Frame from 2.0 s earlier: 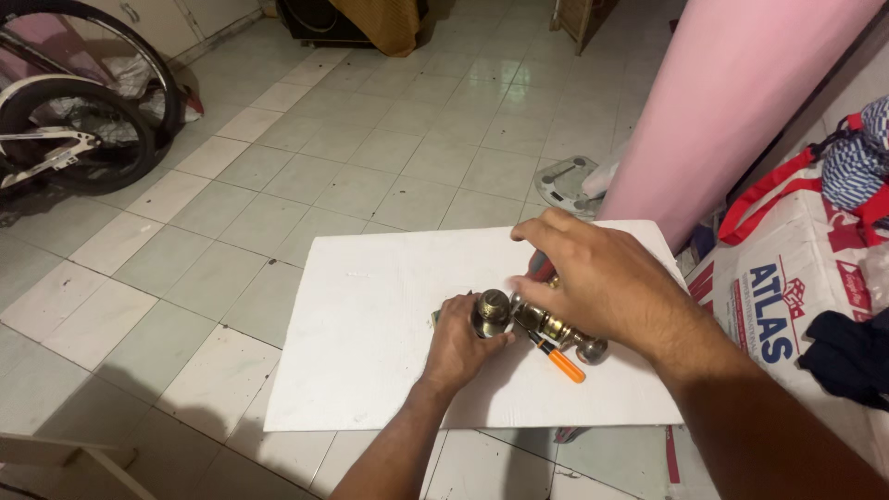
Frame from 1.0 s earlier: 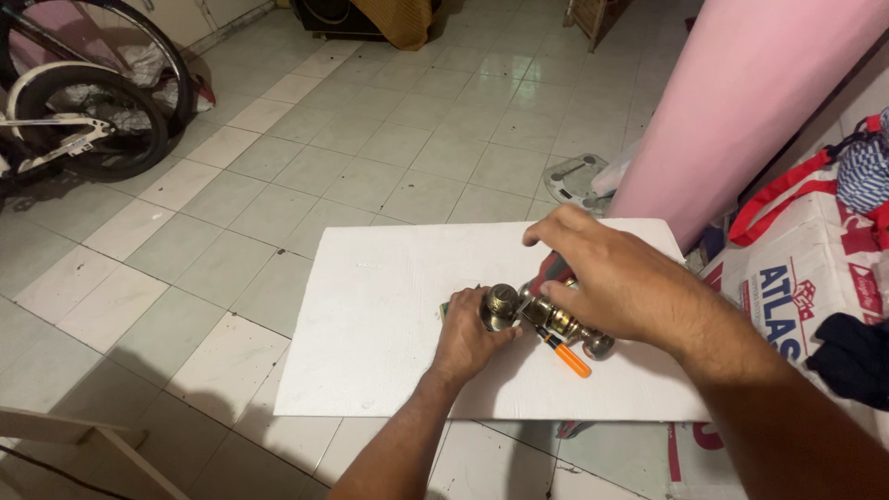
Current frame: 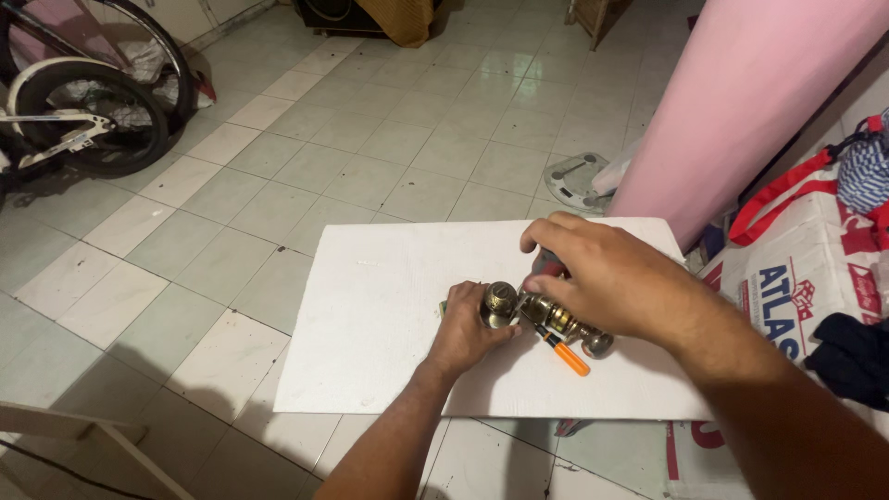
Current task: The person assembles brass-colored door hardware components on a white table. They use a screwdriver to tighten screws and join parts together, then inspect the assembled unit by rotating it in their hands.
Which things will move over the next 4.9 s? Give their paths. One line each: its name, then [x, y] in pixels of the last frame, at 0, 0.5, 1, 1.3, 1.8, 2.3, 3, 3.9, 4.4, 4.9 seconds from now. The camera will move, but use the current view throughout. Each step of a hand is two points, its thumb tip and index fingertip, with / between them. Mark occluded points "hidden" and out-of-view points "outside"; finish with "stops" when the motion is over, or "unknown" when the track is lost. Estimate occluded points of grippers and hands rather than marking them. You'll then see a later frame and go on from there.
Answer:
red and black screwdriver: [545, 271] [545, 266] [536, 264] [530, 269] [536, 264] [538, 264] [531, 261] [530, 270] stops
right hand: [527, 291]/[534, 252] [533, 275]/[547, 253] [530, 278]/[537, 246] [543, 279]/[532, 265] [521, 273]/[530, 246] [523, 277]/[536, 244] [522, 271]/[531, 251] [527, 285]/[526, 251] [526, 285]/[515, 253] [514, 289]/[515, 253]

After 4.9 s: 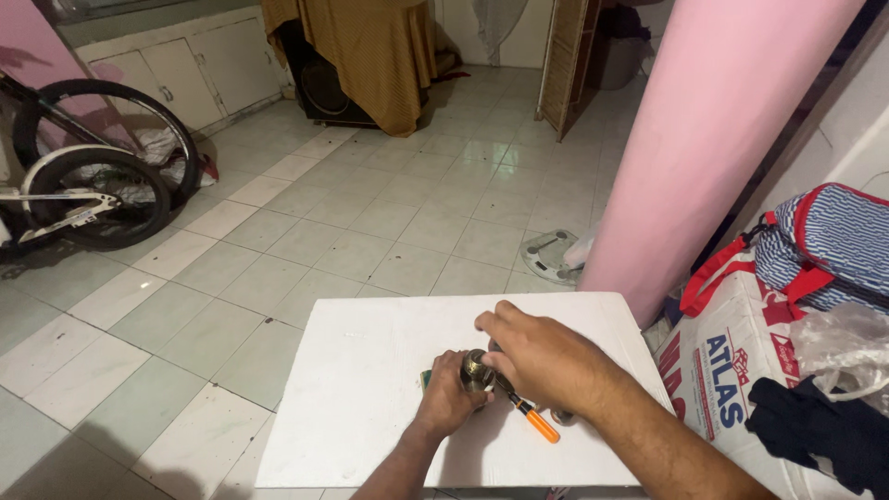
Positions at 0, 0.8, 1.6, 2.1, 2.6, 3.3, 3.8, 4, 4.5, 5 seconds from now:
red and black screwdriver: [495, 347] [508, 342] [503, 337] [506, 328] [505, 329] stops
left hand: [492, 401]/[479, 358] [494, 398]/[466, 338] [494, 397]/[468, 342] [494, 395]/[466, 341] [493, 396]/[467, 342] [494, 398]/[467, 344] [493, 398]/[468, 345] stops
right hand: [486, 362]/[486, 330] [510, 355]/[498, 324] [491, 345]/[499, 317] [492, 334]/[501, 317] [492, 334]/[494, 310] [497, 349]/[490, 316] [491, 347]/[491, 319] [493, 342]/[506, 315] [491, 354]/[485, 319] [486, 347]/[499, 317]

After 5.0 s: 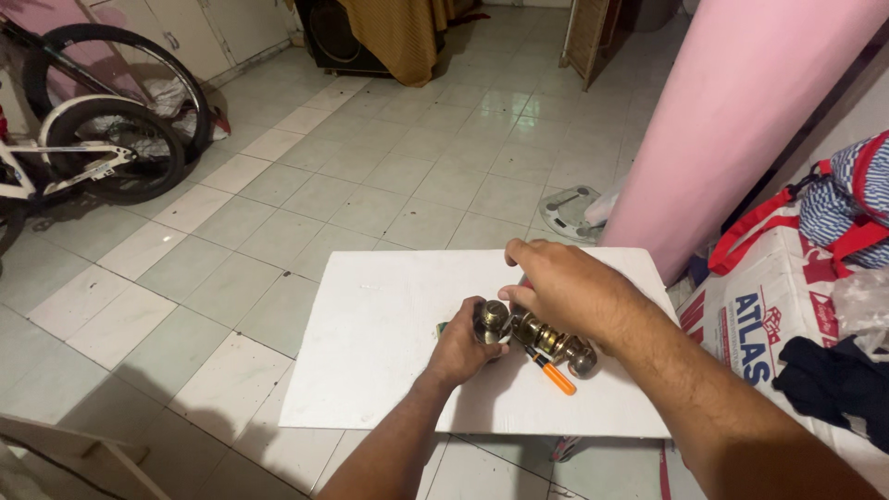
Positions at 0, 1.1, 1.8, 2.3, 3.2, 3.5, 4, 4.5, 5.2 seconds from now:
red and black screwdriver: [524, 285] [549, 282] [540, 303] [536, 303] [546, 280] [542, 278] [538, 281] [529, 281] [525, 277]
right hand: [503, 296]/[517, 267] [530, 285]/[546, 271] [530, 307]/[542, 295] [526, 301]/[535, 289] [548, 276]/[547, 258] [542, 276]/[542, 260] [537, 276]/[540, 260] [530, 277]/[531, 259] [525, 266]/[527, 253]

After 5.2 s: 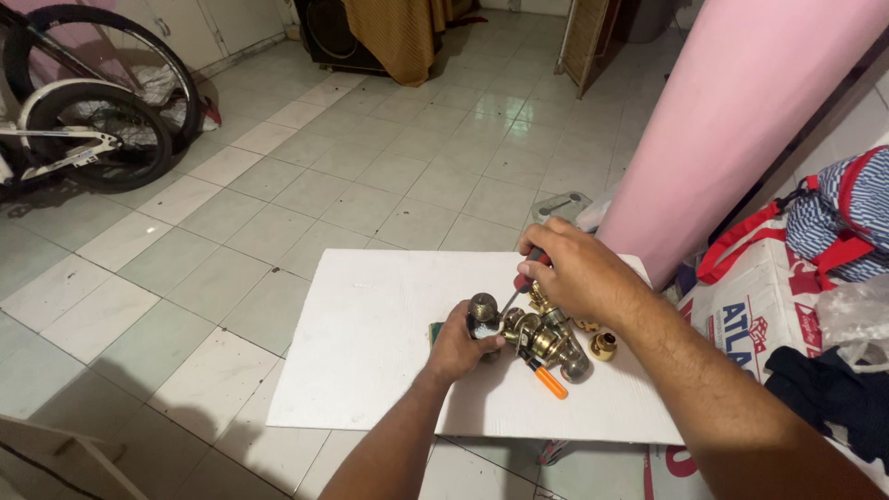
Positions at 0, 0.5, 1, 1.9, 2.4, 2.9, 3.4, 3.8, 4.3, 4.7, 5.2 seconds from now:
right hand: [525, 267]/[528, 254] [523, 269]/[526, 255] [515, 270]/[531, 249] [516, 269]/[522, 249] [515, 269]/[522, 248] [519, 271]/[533, 254] [515, 269]/[529, 255] [516, 266]/[523, 245] [513, 276]/[514, 248] [517, 283]/[509, 247] [515, 270]/[524, 253]

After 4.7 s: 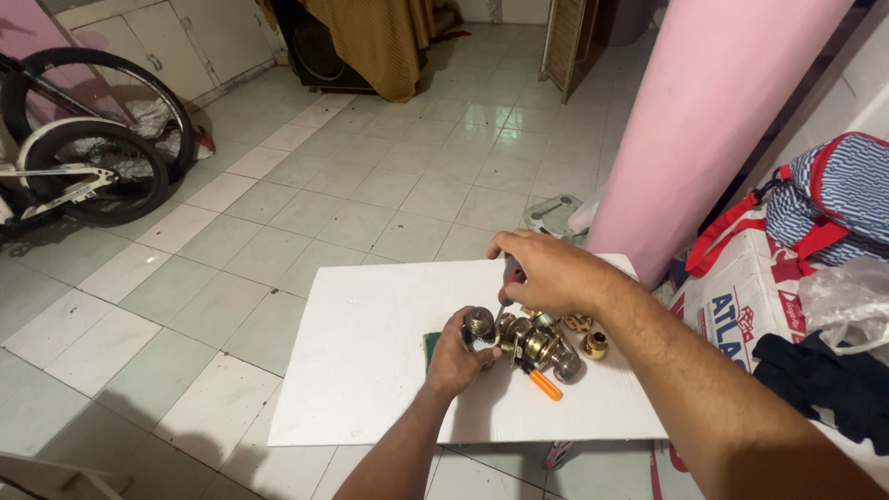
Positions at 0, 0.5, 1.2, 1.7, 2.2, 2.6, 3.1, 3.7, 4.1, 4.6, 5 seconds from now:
right hand: [502, 292]/[494, 257] [501, 280]/[508, 262] [511, 286]/[502, 255] [499, 275]/[517, 260] [494, 283]/[510, 263] [498, 277]/[514, 262] [506, 292]/[500, 259] [502, 272]/[519, 259] [501, 273]/[516, 256] [505, 294]/[499, 257] [505, 295]/[503, 260]

